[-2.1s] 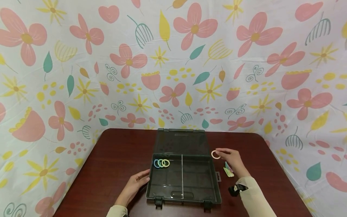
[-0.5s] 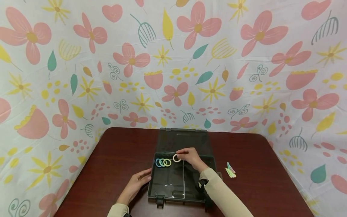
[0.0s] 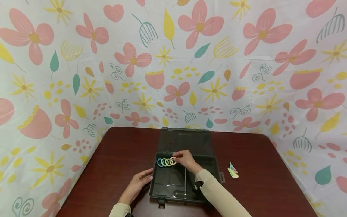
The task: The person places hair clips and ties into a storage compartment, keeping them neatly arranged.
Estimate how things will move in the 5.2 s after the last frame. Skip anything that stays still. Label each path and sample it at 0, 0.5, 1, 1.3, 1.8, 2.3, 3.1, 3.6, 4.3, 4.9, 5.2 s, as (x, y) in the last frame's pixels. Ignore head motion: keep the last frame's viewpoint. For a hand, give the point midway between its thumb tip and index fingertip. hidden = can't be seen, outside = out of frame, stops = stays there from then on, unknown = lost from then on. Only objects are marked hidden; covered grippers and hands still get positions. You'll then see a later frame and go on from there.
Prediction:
peach hair tie: (173, 161) (173, 169) (173, 169) (173, 170) (172, 171) (171, 167) (171, 160) (172, 161) stops
right hand: (179, 158) (178, 159) (178, 165) (179, 166) (178, 168) (176, 164) (178, 159) (179, 160) (180, 159) (189, 154) (201, 153)

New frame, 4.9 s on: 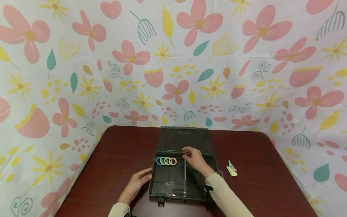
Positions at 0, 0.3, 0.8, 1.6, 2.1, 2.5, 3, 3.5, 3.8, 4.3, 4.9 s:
white hair clip: (234, 172) (234, 172) (234, 172) (234, 172) (231, 171) (231, 170) (232, 169) (232, 167) (233, 164) (225, 156) (204, 153)
right hand: (188, 153) (200, 151) (224, 154) (238, 170) (238, 172) (238, 171) (240, 170) (241, 169) (241, 166) (232, 156) (211, 153)

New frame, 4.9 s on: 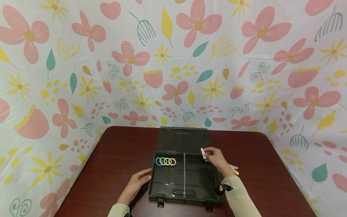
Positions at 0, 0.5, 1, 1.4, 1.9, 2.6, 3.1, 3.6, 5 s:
white hair clip: (203, 153) (190, 160) (187, 164) stops
right hand: (210, 153) (197, 160) (193, 165) (192, 165) (193, 165) (196, 157) (224, 152) (240, 166) (241, 171)

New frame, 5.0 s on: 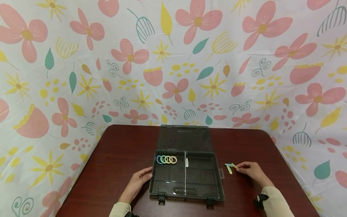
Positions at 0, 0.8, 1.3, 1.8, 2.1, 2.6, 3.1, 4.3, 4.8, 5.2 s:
yellow hair clip: (235, 166) (224, 154) (206, 152) (195, 157) (191, 159) (190, 161) stops
right hand: (242, 168) (231, 156) (213, 154) (201, 160) (198, 162) (196, 164) (197, 163) (213, 149) (233, 152) (243, 159)

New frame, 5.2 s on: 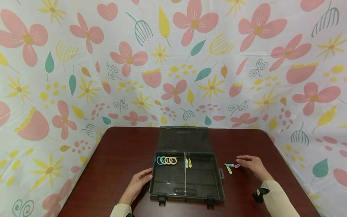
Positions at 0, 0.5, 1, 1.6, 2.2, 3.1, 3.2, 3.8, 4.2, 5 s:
pink hair clip: (237, 166) (237, 166) (238, 165) (238, 166) (238, 167) (236, 163) (235, 162) (225, 156) (215, 152) (203, 154)
right hand: (243, 159) (247, 163) (246, 164) (247, 165) (247, 165) (244, 160) (243, 159) (230, 153) (222, 148) (208, 151)

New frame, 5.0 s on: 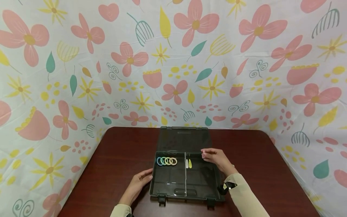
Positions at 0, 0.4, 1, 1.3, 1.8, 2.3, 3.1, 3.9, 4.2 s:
pink hair clip: (203, 154) (199, 159) (196, 163) stops
right hand: (209, 152) (205, 157) (201, 161) (200, 162) (200, 163) (200, 162) (222, 149) (236, 164) (236, 166)

